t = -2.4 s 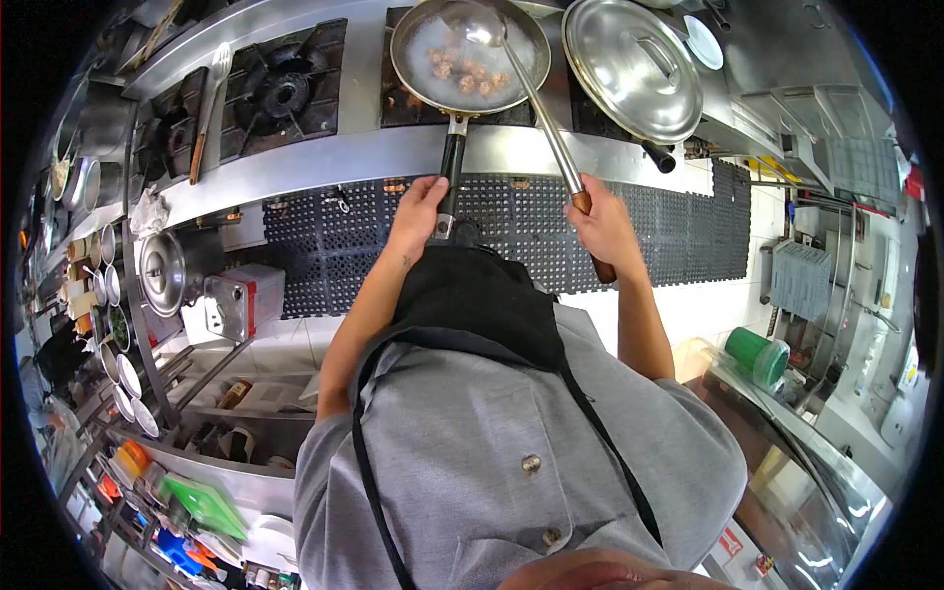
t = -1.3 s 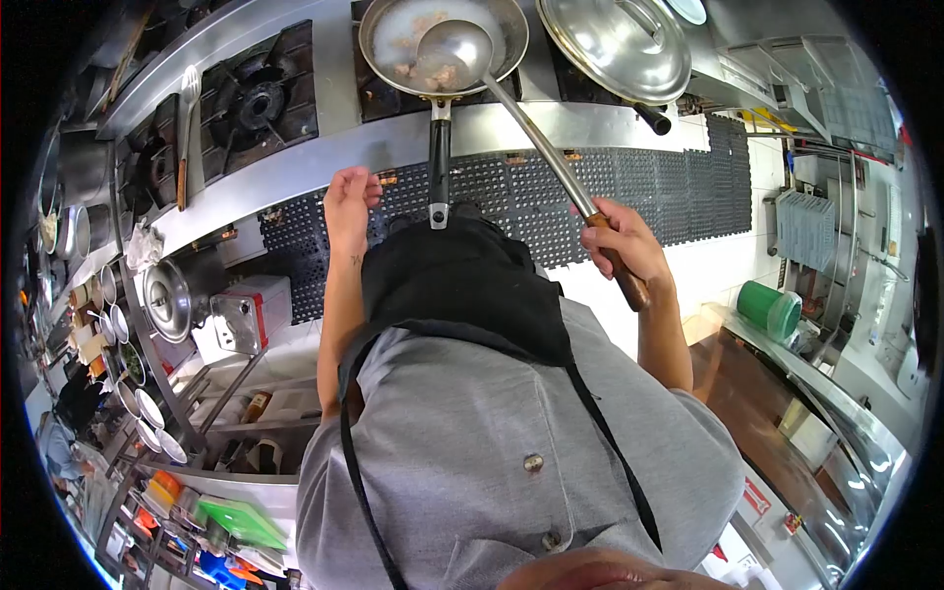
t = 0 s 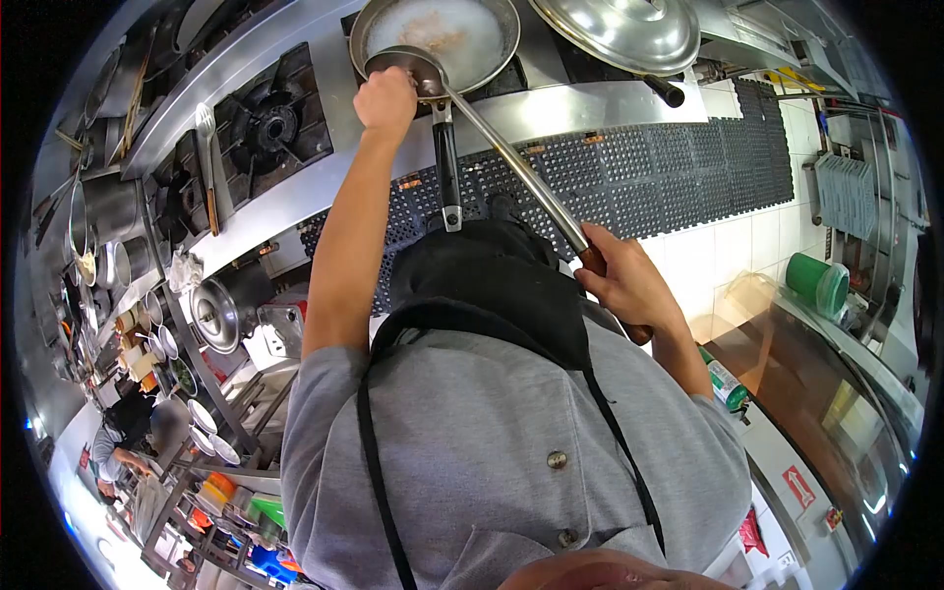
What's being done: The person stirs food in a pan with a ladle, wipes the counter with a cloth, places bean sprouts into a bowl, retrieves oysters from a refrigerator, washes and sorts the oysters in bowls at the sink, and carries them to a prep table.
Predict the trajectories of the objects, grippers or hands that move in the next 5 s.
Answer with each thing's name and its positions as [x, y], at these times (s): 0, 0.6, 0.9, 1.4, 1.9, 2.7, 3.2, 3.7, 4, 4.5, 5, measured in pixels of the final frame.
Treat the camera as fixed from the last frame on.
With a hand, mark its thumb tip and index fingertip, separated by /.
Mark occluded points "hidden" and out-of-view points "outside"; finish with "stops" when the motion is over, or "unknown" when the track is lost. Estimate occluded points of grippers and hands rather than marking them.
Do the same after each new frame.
steel ladle with wooden handle: [499, 145] [515, 80] [479, 102] [487, 120] [487, 120] [487, 120] [487, 120] [487, 120] [487, 120] [487, 120] hidden
long off-white towel: hidden hidden hidden hidden outside [513, 573] [526, 521] [492, 551] stops
left hand: [407, 78]/[396, 82] [385, 261]/[382, 263] [450, 333]/[453, 338] [495, 350]/[502, 351] [515, 520]/[508, 525] [538, 583]/[527, 575] [595, 487]/[586, 485] [696, 376]/[689, 372] [705, 417]/[703, 416] [658, 467]/[660, 461] outside
right hand: [585, 275]/[582, 239] [559, 161]/[564, 128] [530, 180]/[534, 142] [569, 128]/[567, 93] [623, 220]/[611, 189] [704, 292]/[691, 282] [713, 283]/[701, 273] [690, 368]/[677, 366] [686, 425]/[674, 426] [645, 464]/[637, 464] [594, 537]/[587, 537]

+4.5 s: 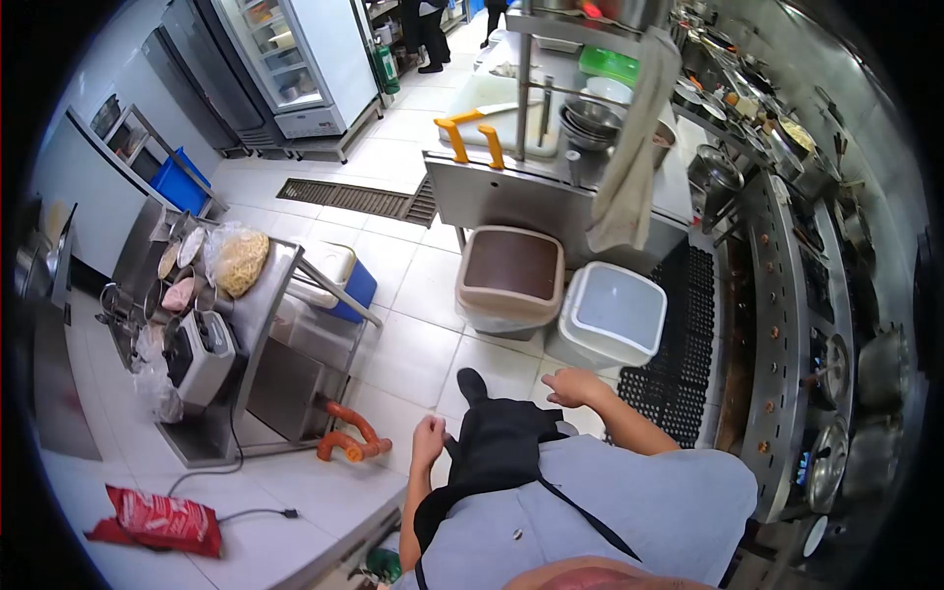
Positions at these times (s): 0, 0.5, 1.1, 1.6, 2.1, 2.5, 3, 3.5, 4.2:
crumpled white wiping cloth: [512, 71] [512, 71] [512, 71] [512, 71] [512, 71] [512, 71] [512, 71] [518, 63] [565, 73]
left hand: [442, 421]/[443, 428] [256, 185]/[264, 199] [240, 39]/[257, 36] outside outside outside outside outside [429, 47]/[425, 51]
right hand: [552, 399]/[554, 388] [430, 252]/[429, 242] [363, 161]/[367, 155] [389, 89]/[396, 86] [397, 59]/[405, 59] [388, 58]/[396, 59] [414, 45]/[421, 45] [499, 51]/[509, 52] [559, 66]/[567, 69]

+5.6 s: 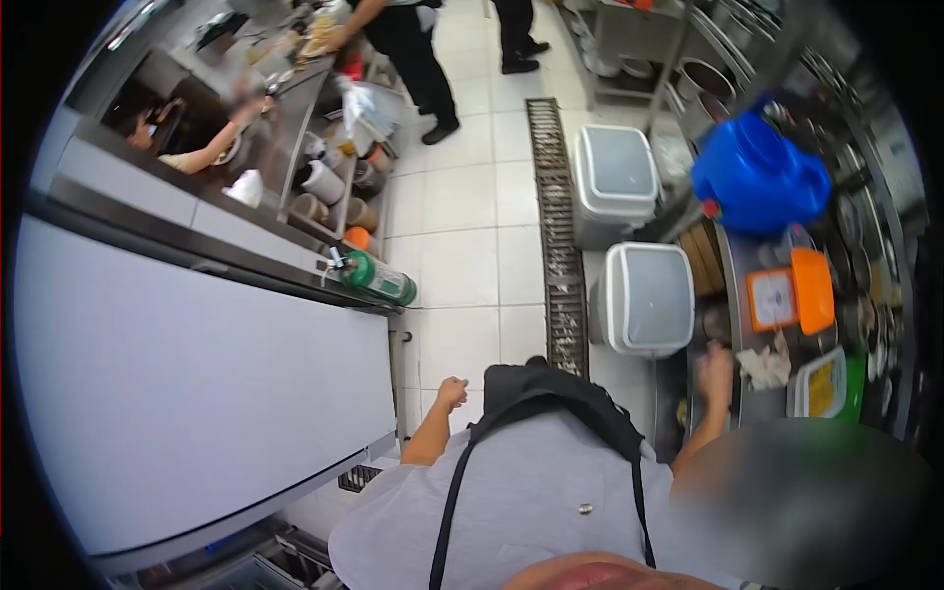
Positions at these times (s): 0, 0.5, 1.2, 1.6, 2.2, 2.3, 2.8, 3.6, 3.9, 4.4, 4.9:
left hand: [468, 380]/[466, 385] [468, 370]/[466, 375] [482, 360]/[478, 364] [471, 363]/[468, 368] [477, 369]/[472, 372] [479, 369]/[474, 372] [528, 332]/[522, 337] [528, 231]/[519, 236] [555, 203]/[548, 206] [527, 248]/[523, 251] [504, 246]/[515, 241]
right hand: [701, 362]/[707, 348] [615, 359]/[613, 340] [601, 353]/[593, 343] [599, 348]/[589, 337] [597, 345]/[589, 335] [601, 346]/[593, 338] [651, 342]/[643, 331] [640, 284]/[636, 276] [634, 282]/[631, 275] [626, 282]/[624, 275] [619, 285]/[619, 280]

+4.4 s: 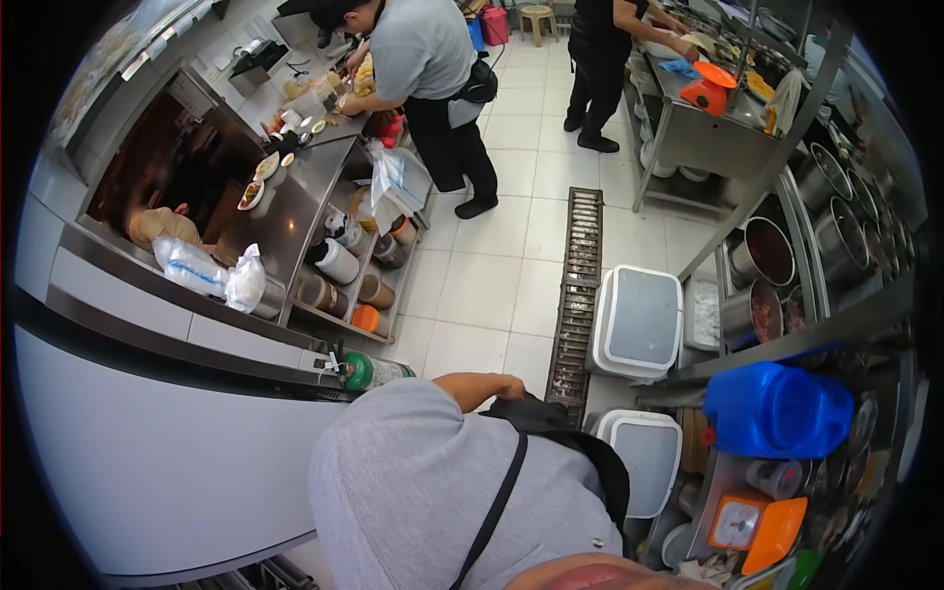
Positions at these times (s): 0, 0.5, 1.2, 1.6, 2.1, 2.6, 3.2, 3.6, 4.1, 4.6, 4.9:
left hand: [520, 402]/[516, 401] [495, 401]/[509, 395] [524, 420]/[519, 413] [529, 504]/[522, 497] outside unknown
right hand: [602, 472]/[604, 462] [594, 474]/[597, 465] [582, 517]/[588, 509] outside outside unknown

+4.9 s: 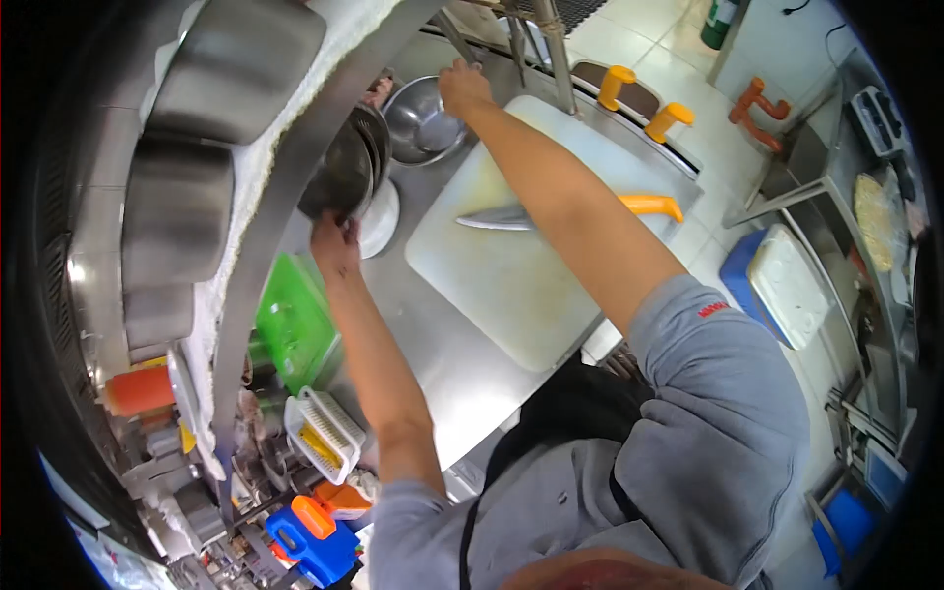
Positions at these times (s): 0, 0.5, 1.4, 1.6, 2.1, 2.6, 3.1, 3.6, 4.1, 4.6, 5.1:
stack of small steel bowls: [347, 165] [342, 287] [375, 153] [415, 150] hidden hidden hidden hidden hidden hidden hidden
large steel mixing bowl: [423, 121] [428, 131] [587, 170] [788, 309] hidden hidden hidden hidden [919, 340] [904, 345] [915, 339]
left hand: [331, 211]/[337, 207] [351, 331]/[343, 327] [368, 201]/[369, 199] [416, 196]/[399, 182] [834, 253]/[819, 232] unknown
right hand: [450, 90]/[450, 77] [447, 78]/[446, 77] [667, 163]/[658, 120] [814, 345]/[826, 313] unknown

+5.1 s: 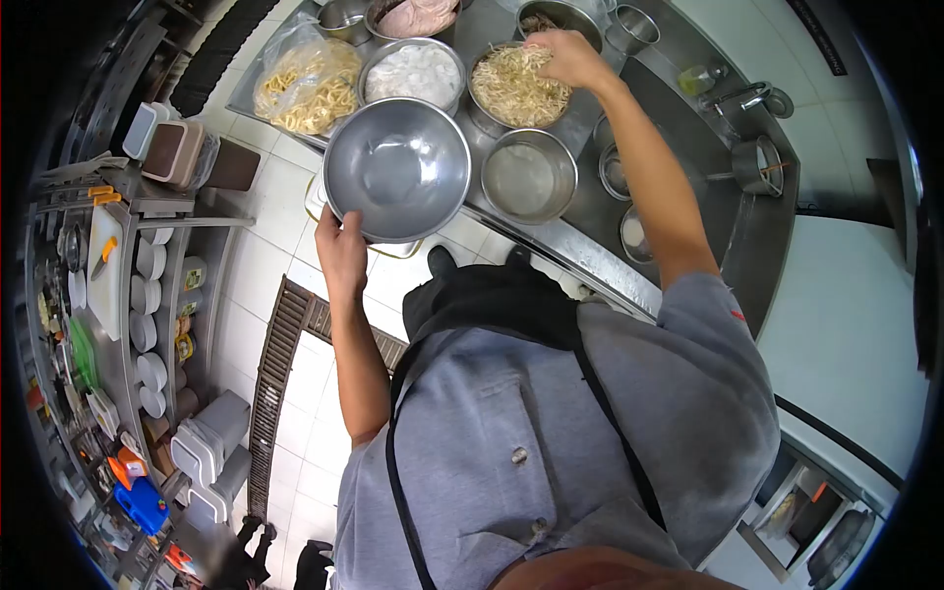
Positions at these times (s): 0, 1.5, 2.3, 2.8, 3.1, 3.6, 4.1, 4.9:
large steel mixing bowl: [397, 170] [485, 314] [462, 436] [566, 505] [597, 510] [571, 522] [508, 547] [503, 539]
handful of bean sprouts: [531, 62] [489, 329] [461, 438] [569, 503] [599, 509] [573, 521] [512, 547] [503, 536]
glass refrigerator door: [808, 509] [808, 509] [808, 509] [808, 509] outside outside [342, 570] outside
left hand: [354, 214]/[357, 199] [472, 357]/[466, 345] [477, 463]/[467, 461] [584, 503]/[582, 501] [611, 509]/[613, 505] [589, 521]/[587, 519] [525, 551]/[520, 550] [517, 541]/[522, 535]
right hand: [540, 70]/[523, 51] [486, 301]/[472, 302] [428, 182]/[427, 166] outside outside outside outside outside

